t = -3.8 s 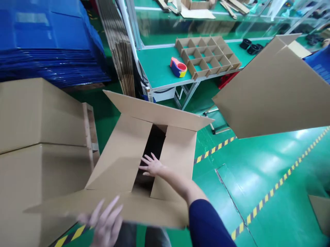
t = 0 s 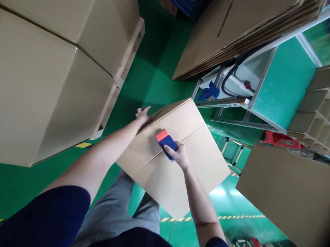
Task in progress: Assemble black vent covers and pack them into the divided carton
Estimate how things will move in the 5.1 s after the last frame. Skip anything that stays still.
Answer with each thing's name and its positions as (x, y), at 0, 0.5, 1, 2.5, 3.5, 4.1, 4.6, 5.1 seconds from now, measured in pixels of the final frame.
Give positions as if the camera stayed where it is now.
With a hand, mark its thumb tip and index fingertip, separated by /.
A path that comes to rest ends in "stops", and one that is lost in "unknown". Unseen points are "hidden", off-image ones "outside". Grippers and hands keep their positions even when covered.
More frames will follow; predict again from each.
brown cardboard carton: (173, 154) (177, 155) (170, 143) hidden (194, 165) (180, 150) (186, 151) (195, 159)
blue and orange tape dispenser: hidden (169, 148) (214, 200) (218, 216) (221, 222) (216, 208) (176, 239) (167, 222)
left hand: (153, 120)/(149, 112) (164, 121)/(160, 125) (176, 125)/(165, 115) unknown

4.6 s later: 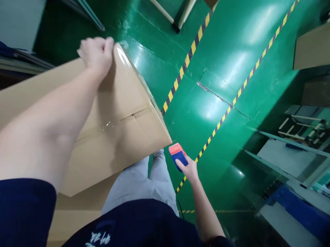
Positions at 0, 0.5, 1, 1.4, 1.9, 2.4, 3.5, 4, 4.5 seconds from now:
brown cardboard carton: (98, 123) (99, 119) (100, 114) (100, 114) (100, 114) (100, 114) (100, 114) (100, 114) (118, 129)
blue and orange tape dispenser: (178, 156) (178, 150) (188, 171) (129, 192) (76, 201) (82, 187) (119, 207) hidden hidden
right hand: (176, 159)/(179, 160) (175, 153)/(178, 155) (185, 174)/(185, 169) (130, 194)/(136, 186) (75, 209)/(85, 202) (79, 193)/(90, 189) (115, 201)/(126, 200) unknown

